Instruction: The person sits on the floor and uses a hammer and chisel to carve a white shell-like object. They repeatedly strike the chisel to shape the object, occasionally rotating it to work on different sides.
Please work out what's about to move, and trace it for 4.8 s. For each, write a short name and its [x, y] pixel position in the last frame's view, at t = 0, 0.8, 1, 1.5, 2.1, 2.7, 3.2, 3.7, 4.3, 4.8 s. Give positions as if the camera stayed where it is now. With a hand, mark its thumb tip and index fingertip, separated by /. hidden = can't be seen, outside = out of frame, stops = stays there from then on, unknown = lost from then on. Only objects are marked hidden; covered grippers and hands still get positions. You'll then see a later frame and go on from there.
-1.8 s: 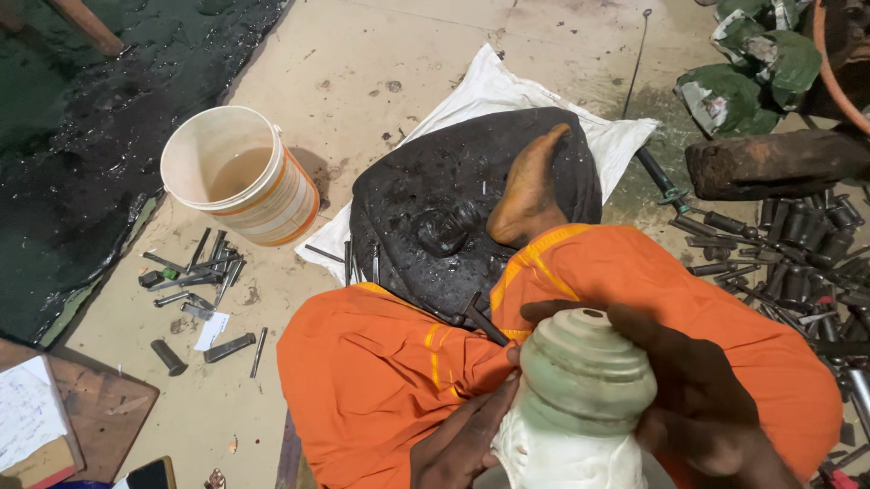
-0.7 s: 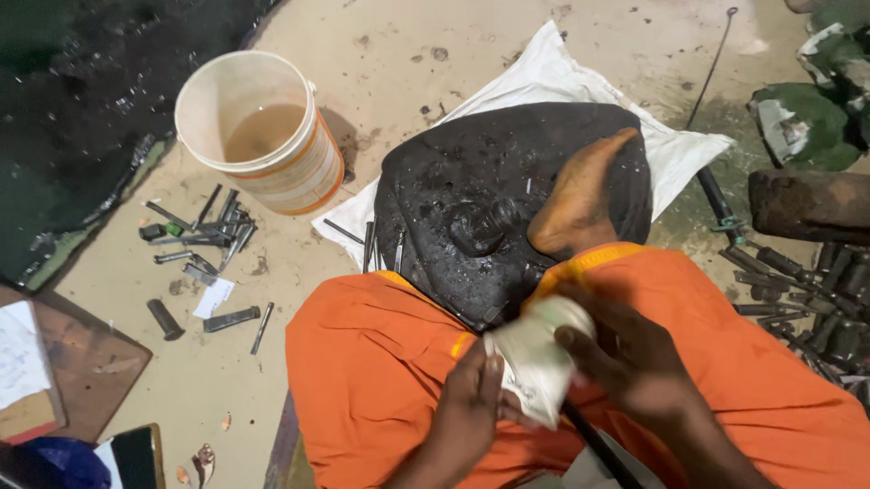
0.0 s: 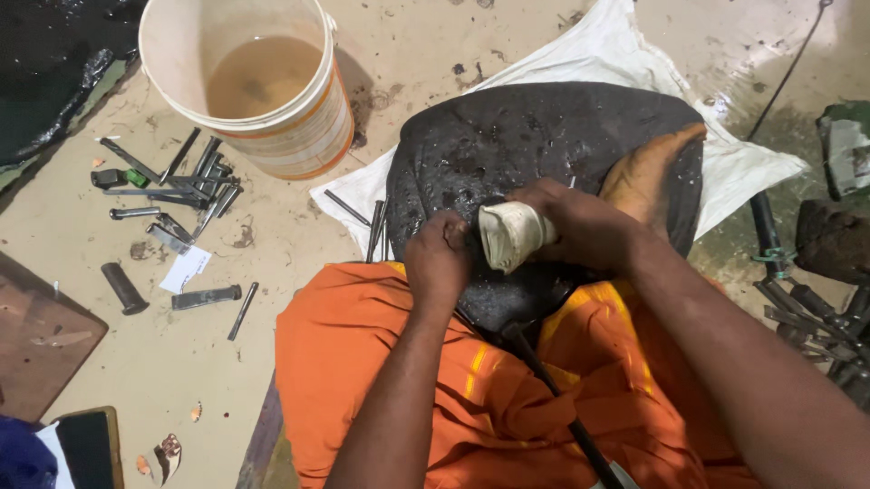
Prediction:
white carved conch shell: [514, 234] [522, 218] [518, 210] [523, 202] [536, 179] [539, 180] [539, 184] [540, 188] [542, 190] [535, 193]
dark-handled steel hammer: [548, 380] [548, 380] [548, 380] [548, 380] [571, 313] [620, 212] [587, 205] [595, 219] [589, 205] [597, 213]
small steel chisel: [419, 233] [419, 233] [419, 233] [435, 205] [453, 175] [530, 178] [531, 181] [531, 182] [529, 183] [519, 183]
left hand: [461, 223]/[456, 217] [532, 249]/[523, 175] [537, 241]/[519, 167] [467, 211]/[435, 156] [465, 188]/[454, 178] [521, 186]/[522, 176] [520, 186]/[523, 180] [513, 189]/[524, 175] [515, 191]/[519, 184] [510, 192]/[513, 187]
right hand: [535, 259]/[506, 208] [548, 209]/[525, 178] [545, 204]/[529, 169] [561, 212]/[558, 155] [595, 366]/[583, 345] [630, 273]/[637, 229] [610, 289]/[614, 239] [621, 287]/[622, 263] [615, 289]/[609, 256] [629, 282]/[633, 240]

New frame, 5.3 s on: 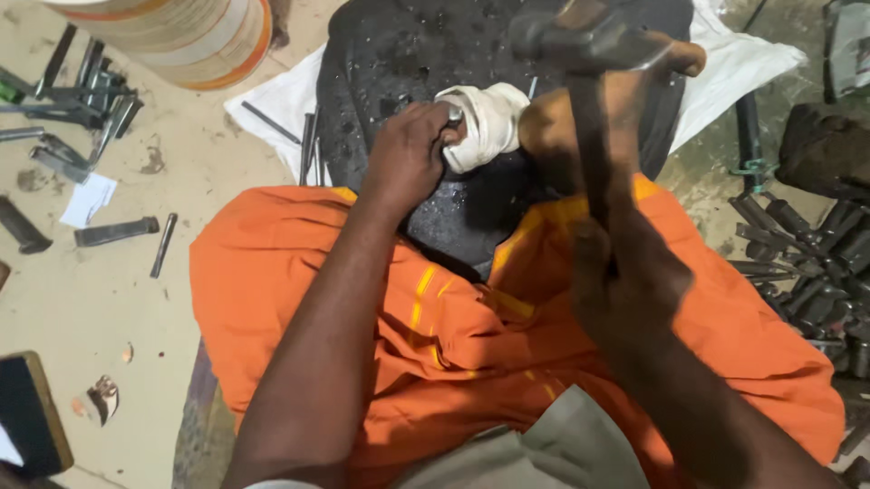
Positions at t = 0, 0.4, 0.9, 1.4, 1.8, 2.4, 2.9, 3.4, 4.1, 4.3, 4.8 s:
white carved conch shell: [483, 124] [482, 127] [480, 129] [471, 135] [474, 133] [475, 136] [476, 138] stops
dark-handled steel hammer: [590, 122] [503, 140] [504, 144] [551, 153] [503, 173] [507, 159] [510, 155] [539, 148] [512, 155] [515, 156] [574, 228]
small steel chisel: [454, 115] [451, 120] [451, 121] [435, 130] [441, 142] [441, 135] [437, 132] [424, 131] [438, 135] [442, 137] [411, 109]
left hand: [448, 128]/[449, 126] [453, 131]/[445, 130] [450, 132]/[447, 124] [420, 143]/[442, 126] [420, 148]/[445, 131] [429, 148]/[446, 134] [440, 143]/[444, 134] [429, 138]/[439, 130] [441, 149]/[446, 145] [445, 147]/[443, 145] [430, 121]/[436, 91]
right hand: [571, 227]/[580, 171] [550, 232]/[546, 181] [548, 248]/[544, 179] [561, 246]/[583, 194] [539, 268]/[539, 237] [549, 255]/[545, 225] [541, 255]/[544, 189] [560, 247]/[574, 191] [551, 254]/[551, 184] [547, 264]/[543, 192] [581, 303]/[593, 263]

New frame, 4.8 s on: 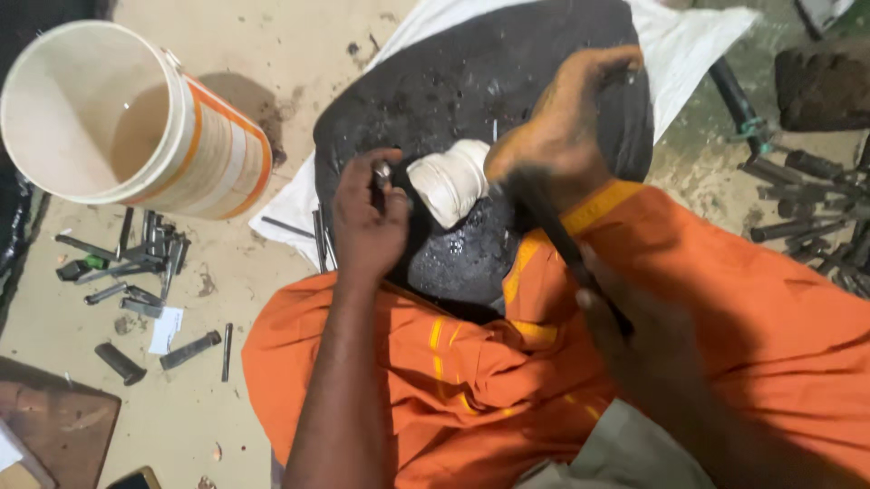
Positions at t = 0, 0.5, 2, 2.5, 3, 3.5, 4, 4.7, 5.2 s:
white carved conch shell: [450, 181] [445, 158] [445, 175] stops
dark-handled steel hammer: [557, 234] [568, 265] [517, 194] [510, 193] [514, 196] [519, 176] [475, 184] [531, 179] [532, 166]
small steel chisel: [382, 174] [400, 148] [412, 166] [416, 172] [430, 181] [423, 177] stops
left hand: [401, 179]/[399, 153] [406, 151]/[411, 135] [415, 172]/[410, 161] [420, 178]/[420, 170] [407, 190]/[425, 175] [415, 190]/[420, 176] stops
right hand: [589, 302]/[592, 260] [593, 324]/[593, 282] [555, 266]/[553, 216] [549, 264]/[549, 217] [543, 262]/[539, 221] [559, 252]/[552, 210] [554, 262]/[539, 231] [545, 247]/[541, 205] [548, 252]/[545, 240]

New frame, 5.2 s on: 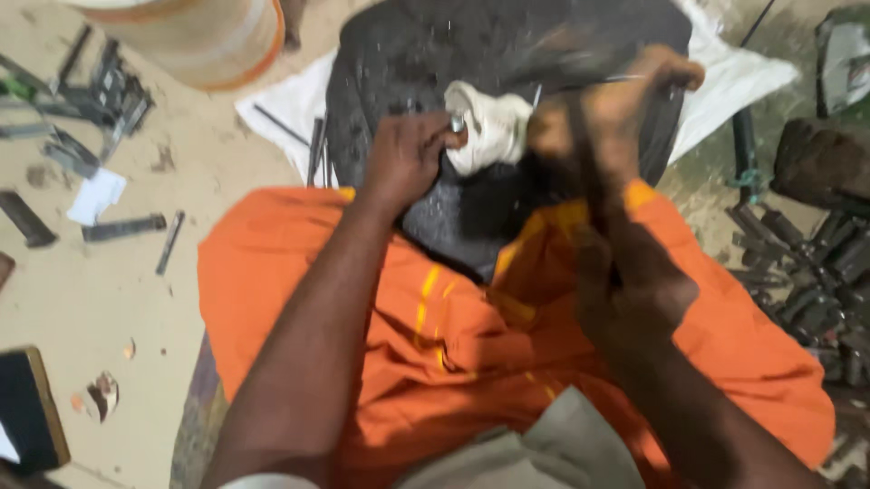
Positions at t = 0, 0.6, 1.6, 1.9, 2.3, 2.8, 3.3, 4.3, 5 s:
dark-handled steel hammer: [587, 143] [589, 127] [551, 164] [565, 147] [498, 161] [501, 154] [518, 159] [505, 184] [570, 195]
small steel chisel: [457, 124] [459, 121] [445, 122] [451, 130] [456, 134] [458, 136] [457, 134] [459, 145] [462, 144]
left hand: [451, 131]/[454, 123] [454, 130]/[453, 128] [444, 133]/[455, 126] [447, 137]/[453, 128] [452, 144]/[458, 136] [451, 143]/[455, 142] [452, 142]/[453, 145] [430, 147]/[459, 133] [429, 150]/[458, 135]
right hand: [572, 232]/[573, 221] [554, 244]/[547, 193] [565, 237]/[579, 186] [580, 229]/[595, 177] [549, 253]/[550, 210] [558, 248]/[559, 214] [568, 237]/[567, 209] [534, 257]/[537, 222] [540, 248]/[545, 227]

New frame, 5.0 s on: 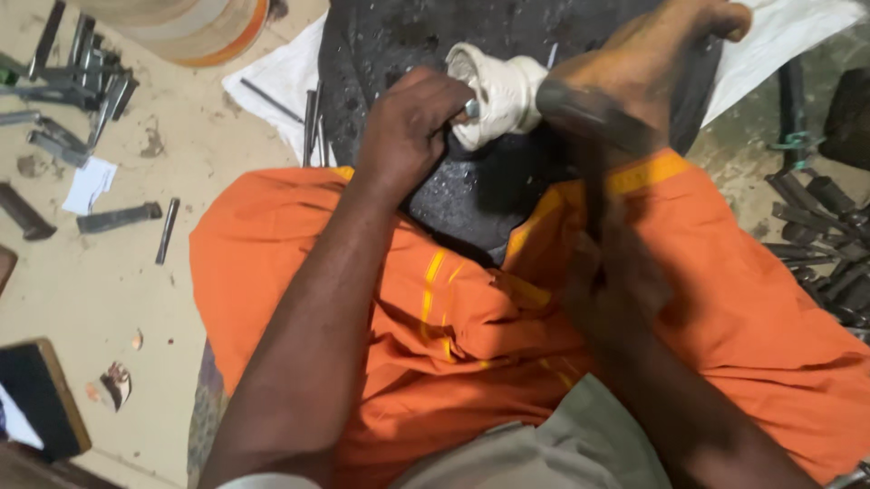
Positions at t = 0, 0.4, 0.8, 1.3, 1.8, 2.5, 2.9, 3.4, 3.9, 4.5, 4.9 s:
dark-handled steel hammer: [593, 163] [585, 163] [596, 170] [639, 130] [553, 122] [632, 86] [522, 100] [517, 99] [662, 114] [583, 202] [531, 265]
small steel chisel: [470, 110] [453, 81] [469, 102] [468, 99] [470, 96] [468, 89] [466, 95] [470, 93] [400, 50] [443, 66] [370, 53]
left hand: [435, 118]/[466, 99] [438, 91]/[452, 72] [437, 110]/[462, 92] [452, 104]/[462, 92] [461, 105]/[469, 96] [465, 106]/[462, 101] [464, 97]/[464, 92] [469, 104]/[466, 111] [437, 78]/[418, 43] [455, 77]/[441, 59] [388, 68]/[375, 61]
right hand: [559, 223]/[563, 200] [568, 230]/[575, 202] [576, 223]/[588, 189] [583, 213]/[603, 170] [585, 210]/[589, 163] [629, 206]/[647, 144] [600, 214]/[602, 180] [588, 206]/[576, 142] [661, 207]/[681, 154] [601, 271]/[602, 241] [534, 218]/[537, 165]

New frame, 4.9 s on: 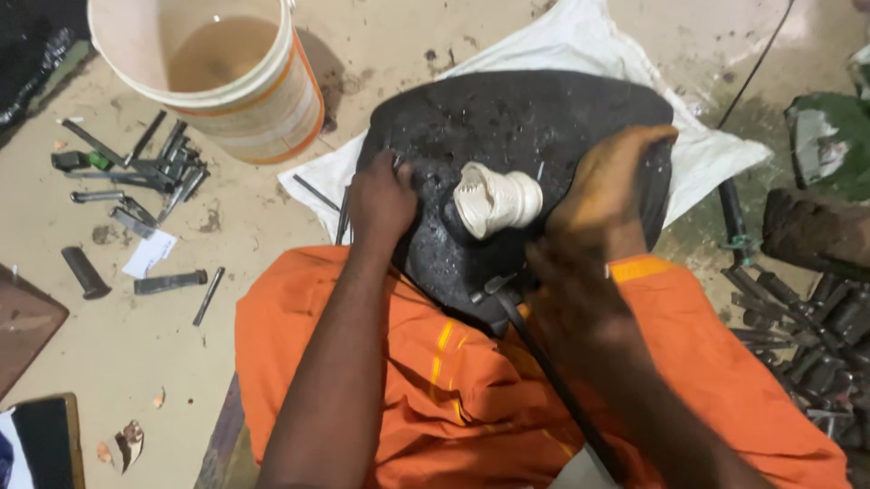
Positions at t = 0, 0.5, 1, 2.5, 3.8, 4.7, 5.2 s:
white carved conch shell: [498, 201] [480, 187] [583, 190] [461, 210] [480, 204] [493, 199] [492, 195]
dark-handled steel hammer: [533, 346] [533, 346] [533, 346] [533, 346] [533, 346] [519, 331] [567, 292]
small steel chisel: [397, 163] [404, 194] [413, 229] hidden hidden [414, 201] [470, 199]
left hand: [409, 173]/[398, 167] [450, 227]/[424, 186] [240, 44]/[228, 29] [426, 223]/[425, 195] [465, 218]/[452, 182] [420, 217]/[413, 208] [465, 200]/[467, 188]
right hand: [530, 300]/[531, 256] [484, 237]/[463, 151] [601, 170]/[601, 151] [473, 250]/[451, 168] [498, 225]/[484, 178] [538, 336]/[540, 301] [578, 350]/[585, 309]

